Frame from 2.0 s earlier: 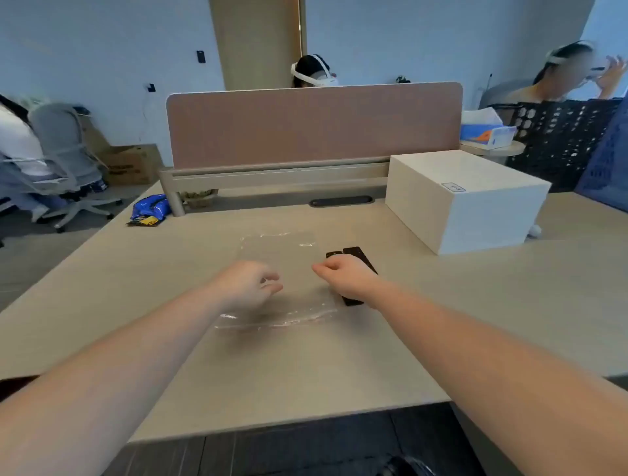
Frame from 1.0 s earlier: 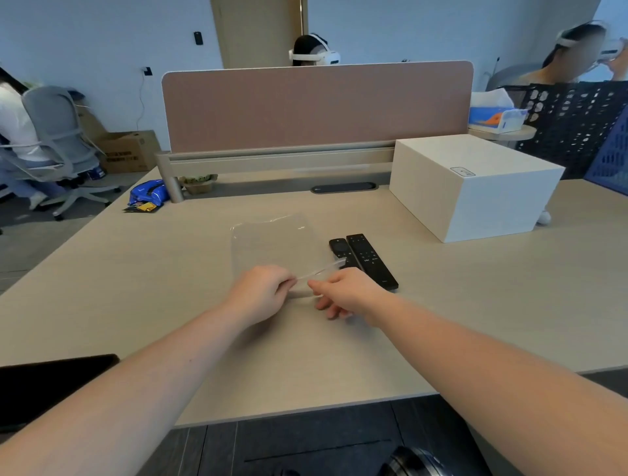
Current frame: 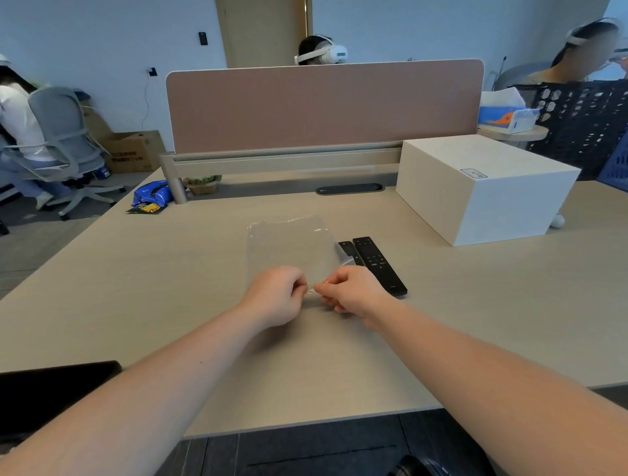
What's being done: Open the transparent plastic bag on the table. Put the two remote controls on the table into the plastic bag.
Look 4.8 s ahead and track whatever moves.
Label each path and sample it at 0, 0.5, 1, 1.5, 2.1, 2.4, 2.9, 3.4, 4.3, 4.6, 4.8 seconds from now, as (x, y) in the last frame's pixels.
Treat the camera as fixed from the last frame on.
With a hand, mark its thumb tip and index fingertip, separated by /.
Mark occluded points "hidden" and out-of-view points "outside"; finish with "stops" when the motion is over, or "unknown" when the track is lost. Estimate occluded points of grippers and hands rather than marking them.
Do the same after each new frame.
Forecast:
transparent plastic zip bag: (292, 255) (286, 252) (296, 258) (297, 252) (297, 262) (293, 257) (293, 249) (306, 248) (301, 246) stops
shorter black remote control: (350, 255) (350, 255) (350, 255) (350, 255) (353, 264) (358, 256) (338, 238) (331, 264) (281, 249) stops
left hand: (303, 284)/(303, 288) (295, 276)/(309, 277) (291, 283)/(290, 265) (266, 267)/(277, 232) (271, 277)/(288, 247) (268, 274)/(284, 248) (285, 265)/(280, 226) (305, 275)/(301, 231) (304, 289)/(303, 244) stops
right hand: (313, 286)/(323, 290) (330, 292)/(328, 291) (333, 290)/(333, 290) (349, 282)/(347, 287) (365, 285)/(370, 285) (373, 267)/(375, 273) (357, 253)/(358, 242) (339, 267)/(341, 263) (305, 287)/(301, 291) (313, 289)/(301, 290) (343, 273)/(329, 266)

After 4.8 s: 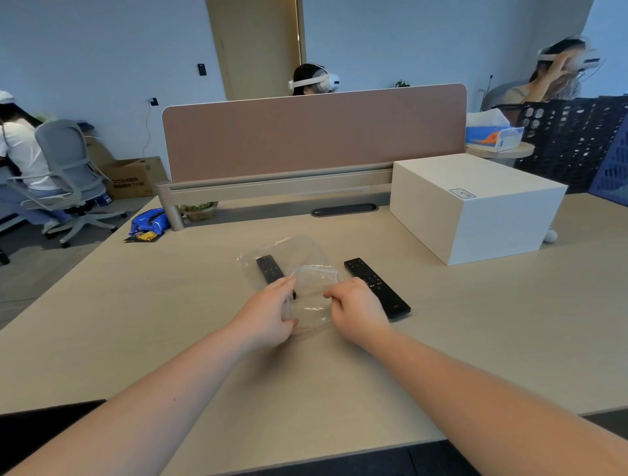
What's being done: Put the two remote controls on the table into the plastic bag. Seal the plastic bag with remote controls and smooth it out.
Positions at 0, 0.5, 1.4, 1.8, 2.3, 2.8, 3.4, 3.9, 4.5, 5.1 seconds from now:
transparent plastic zip bag: (294, 277) (299, 278) (300, 279) (299, 278) (293, 271) (288, 279) (293, 280) (295, 279) (303, 271) (308, 277)
longer black remote control: (378, 288) (378, 285) (368, 297) (342, 299) (307, 283) (300, 282) (287, 267) stops
left hand: (298, 315)/(295, 268) (306, 317)/(302, 267) (302, 306)/(289, 254) (302, 310)/(291, 258) (301, 310)/(290, 259) (299, 312)/(290, 262) (293, 311)/(302, 265) (298, 313)/(311, 287) (282, 316)/(278, 318) (272, 309)/(261, 321)
right hand: (337, 298)/(323, 291) (387, 302)/(388, 288) (371, 294)/(366, 288) (344, 297)/(349, 292) (329, 306)/(323, 298) (331, 302)/(325, 302) (338, 279)/(333, 271) (341, 276)/(339, 272) (374, 259)/(376, 260) (360, 283)/(337, 270)

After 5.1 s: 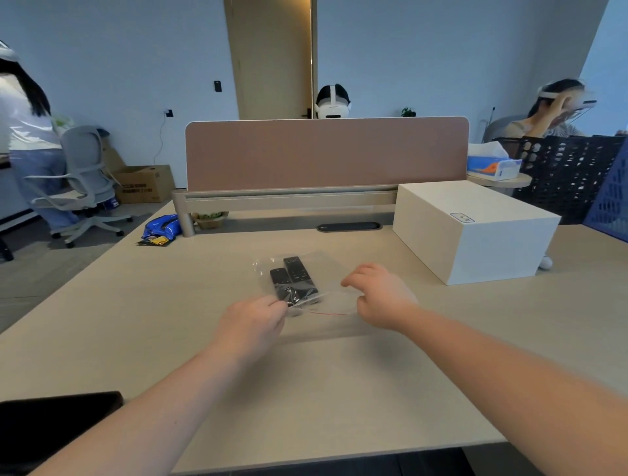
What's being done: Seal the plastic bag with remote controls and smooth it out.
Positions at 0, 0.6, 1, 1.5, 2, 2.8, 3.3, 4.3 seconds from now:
transparent plastic zip bag: (316, 287) (313, 282) (314, 281) (313, 276) (312, 279) (310, 287) (317, 288) (323, 298)
left hand: (280, 314)/(269, 326) (280, 312)/(273, 320) (278, 314)/(272, 323) (277, 311)/(277, 318) (275, 311)/(277, 318) (272, 312)/(268, 320) (271, 316)/(269, 323) (282, 322)/(257, 340)
right hand: (364, 295)/(343, 282) (305, 301)/(305, 309) (293, 312)/(293, 313) (287, 305)/(289, 310) (285, 304)/(287, 311) (366, 331)/(356, 327) (411, 337)/(391, 328) (404, 313)/(387, 295)

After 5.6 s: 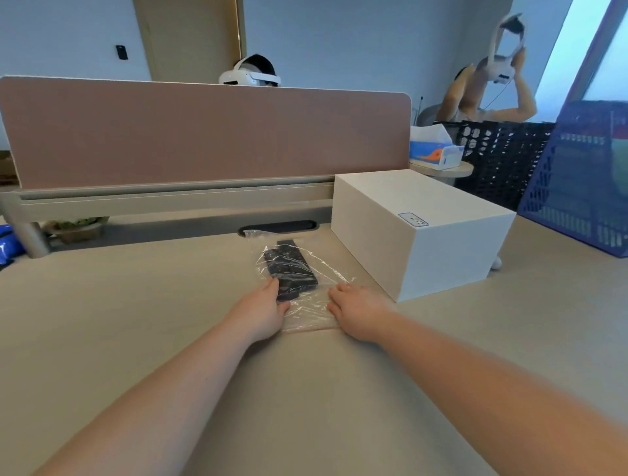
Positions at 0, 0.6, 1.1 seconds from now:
transparent plastic zip bag: (303, 281) (318, 272) (312, 279)
left hand: (289, 299)/(279, 273) (312, 288)/(298, 270) (284, 309)/(263, 303)
right hand: (331, 301)/(337, 300) (367, 294)/(359, 289) (350, 306)/(350, 309)

